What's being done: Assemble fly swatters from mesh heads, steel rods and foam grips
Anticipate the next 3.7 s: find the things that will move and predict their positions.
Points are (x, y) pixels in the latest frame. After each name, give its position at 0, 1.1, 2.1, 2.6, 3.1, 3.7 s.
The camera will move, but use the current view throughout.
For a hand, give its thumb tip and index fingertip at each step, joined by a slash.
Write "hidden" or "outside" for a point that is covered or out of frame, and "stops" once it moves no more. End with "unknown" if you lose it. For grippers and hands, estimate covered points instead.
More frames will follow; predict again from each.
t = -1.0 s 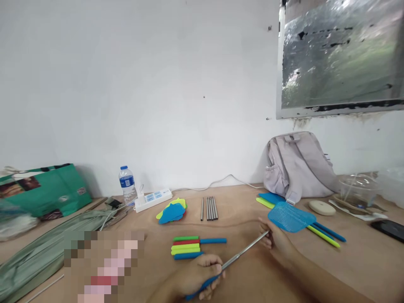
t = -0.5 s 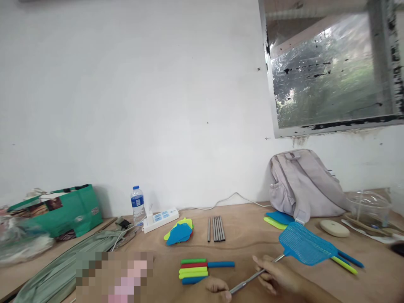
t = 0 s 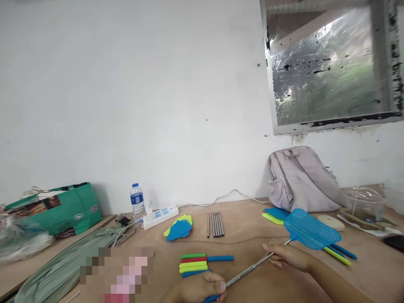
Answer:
blue telescopic fly swatter: (264, 259) (268, 238) (258, 238) (252, 240) (255, 238) (255, 236)
left hand: (228, 284)/(222, 301) (195, 254)/(194, 256) (171, 249)/(172, 247) (167, 249)/(168, 246) (181, 249)/(181, 245) (177, 250)/(176, 251)
right hand: (262, 245)/(277, 260) (304, 220)/(320, 234) (314, 222)/(334, 236) (305, 226)/(322, 237) (305, 222)/(311, 236) (304, 218)/(313, 232)

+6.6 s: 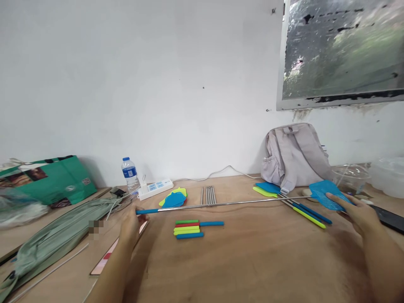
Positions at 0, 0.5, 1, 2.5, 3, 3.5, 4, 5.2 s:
blue telescopic fly swatter: (240, 203) (227, 208) (226, 207) (222, 208) (222, 217) (220, 217) (240, 206) (284, 191)
left hand: (138, 203)/(140, 210) (117, 213)/(114, 220) (114, 215)/(113, 221) (162, 211)/(164, 216) (175, 217)/(180, 223) (175, 216)/(182, 222) (209, 228)/(210, 227) (186, 215)/(189, 217)

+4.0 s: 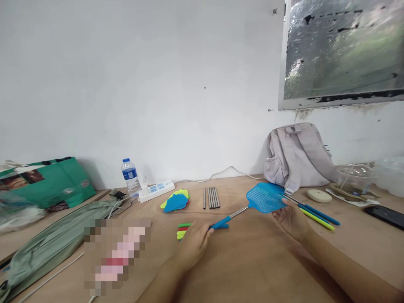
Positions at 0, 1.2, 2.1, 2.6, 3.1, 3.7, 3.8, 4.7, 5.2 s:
blue telescopic fly swatter: (246, 208) (289, 192) (295, 200) stops
blue foam grip: (222, 226) (222, 226) (222, 226) (215, 226) (222, 226) (236, 208) (237, 208) (211, 211) (204, 210)
blue mesh swatter head: (176, 202) (176, 202) (176, 202) (176, 202) (177, 201) (178, 201) (177, 202) (175, 202) (165, 197)
left hand: (214, 232)/(215, 231) (189, 218)/(191, 220) (192, 226)/(199, 222) (198, 232)/(206, 221) (173, 218)/(181, 203) (171, 213)/(178, 203) (171, 213)/(178, 206) (166, 208)/(169, 205) (162, 206)/(162, 205)
right hand: (261, 204)/(257, 198) (301, 202)/(296, 196) (271, 218)/(265, 215) (225, 231)/(216, 225) (229, 226)/(225, 225) (232, 213)/(231, 210) (234, 211)/(232, 210) (211, 211)/(205, 205) (203, 210)/(203, 210)

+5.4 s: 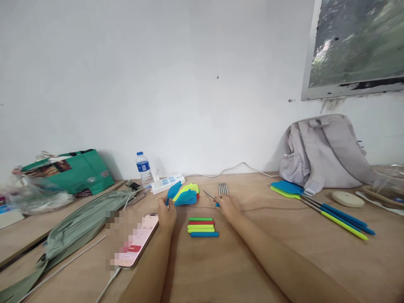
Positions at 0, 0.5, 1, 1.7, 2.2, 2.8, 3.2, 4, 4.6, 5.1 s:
blue foam grip: (218, 205) (259, 234) (273, 214) (263, 220) (269, 225) (280, 229) (282, 228) (270, 229) (258, 221) (257, 227)
blue mesh swatter head: (174, 191) (185, 200) (199, 202) (207, 207) (211, 210) (211, 217) (214, 219) (177, 207) (173, 208) (174, 204)
steel telescopic rod: (211, 196) (232, 219) (245, 219) (248, 209) (246, 212) (249, 223) (253, 227) (223, 219) (217, 214) (218, 216)
left hand: (171, 199)/(169, 199) (182, 205)/(179, 207) (196, 206)/(191, 207) (205, 206)/(201, 203) (208, 209)/(206, 202) (215, 219)/(207, 206) (217, 225)/(209, 207) (211, 210)/(213, 215) (200, 205)/(203, 210) (209, 209)/(212, 215)
right hand: (217, 204)/(215, 202) (250, 229)/(246, 232) (267, 220)/(262, 214) (258, 216)/(253, 216) (261, 223)/(253, 218) (264, 231)/(258, 232) (265, 234)/(275, 244) (269, 208)/(261, 225) (258, 219)/(260, 220) (252, 229)/(252, 224)

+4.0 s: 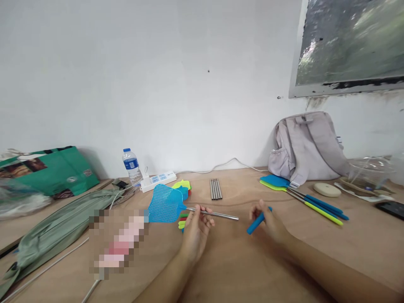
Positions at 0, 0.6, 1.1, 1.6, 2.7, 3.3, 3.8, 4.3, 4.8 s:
blue foam grip: (259, 221) (248, 214) (246, 220) (242, 231) (241, 227) (250, 214) (252, 215) (243, 221) (254, 210)
blue mesh swatter head: (166, 205) (162, 206) (162, 201) (173, 198) (185, 198) (158, 191) (156, 189) (138, 209) (123, 207)
steel telescopic rod: (213, 214) (207, 209) (208, 211) (213, 218) (220, 215) (213, 204) (211, 203) (202, 215) (198, 207)
left hand: (202, 205)/(203, 210) (191, 201)/(194, 206) (199, 205)/(203, 210) (210, 211)/(220, 212) (207, 205)/(203, 204) (180, 192)/(178, 191) (180, 196)/(182, 197) (175, 198)/(180, 213) (160, 194)/(164, 207)
right hand: (257, 201)/(251, 218) (247, 212)/(250, 213) (242, 222)/(241, 217) (236, 234)/(229, 230) (233, 224)/(226, 220) (242, 213)/(237, 217) (243, 214)/(237, 216) (235, 221)/(230, 224) (247, 210)/(240, 209)

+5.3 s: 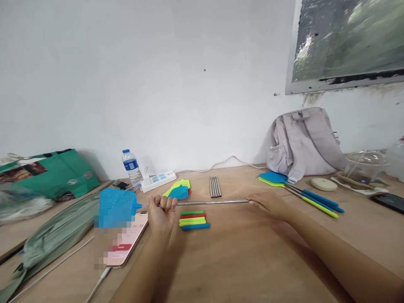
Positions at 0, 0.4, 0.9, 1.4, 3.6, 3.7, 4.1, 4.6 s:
blue foam grip: (254, 202) (253, 209) (250, 210) (246, 214) hidden (282, 208) (285, 210) (285, 207)
blue mesh swatter head: (118, 208) (125, 204) (110, 206) (93, 208) (74, 201) (75, 203) (80, 209) (91, 207)
steel telescopic rod: (197, 203) (197, 207) (200, 209) (190, 215) (197, 209) (197, 210) (202, 212) (205, 211)
left hand: (152, 194)/(157, 205) (155, 196)/(157, 205) (178, 199)/(180, 211) (164, 202)/(162, 219) (141, 198)/(138, 212) (143, 200)/(141, 215) (145, 203)/(144, 219) (148, 204)/(145, 219)
right hand: (250, 203)/(245, 202) (249, 209)/(247, 210) (245, 212)/(243, 214) (247, 216)/(241, 213) unknown

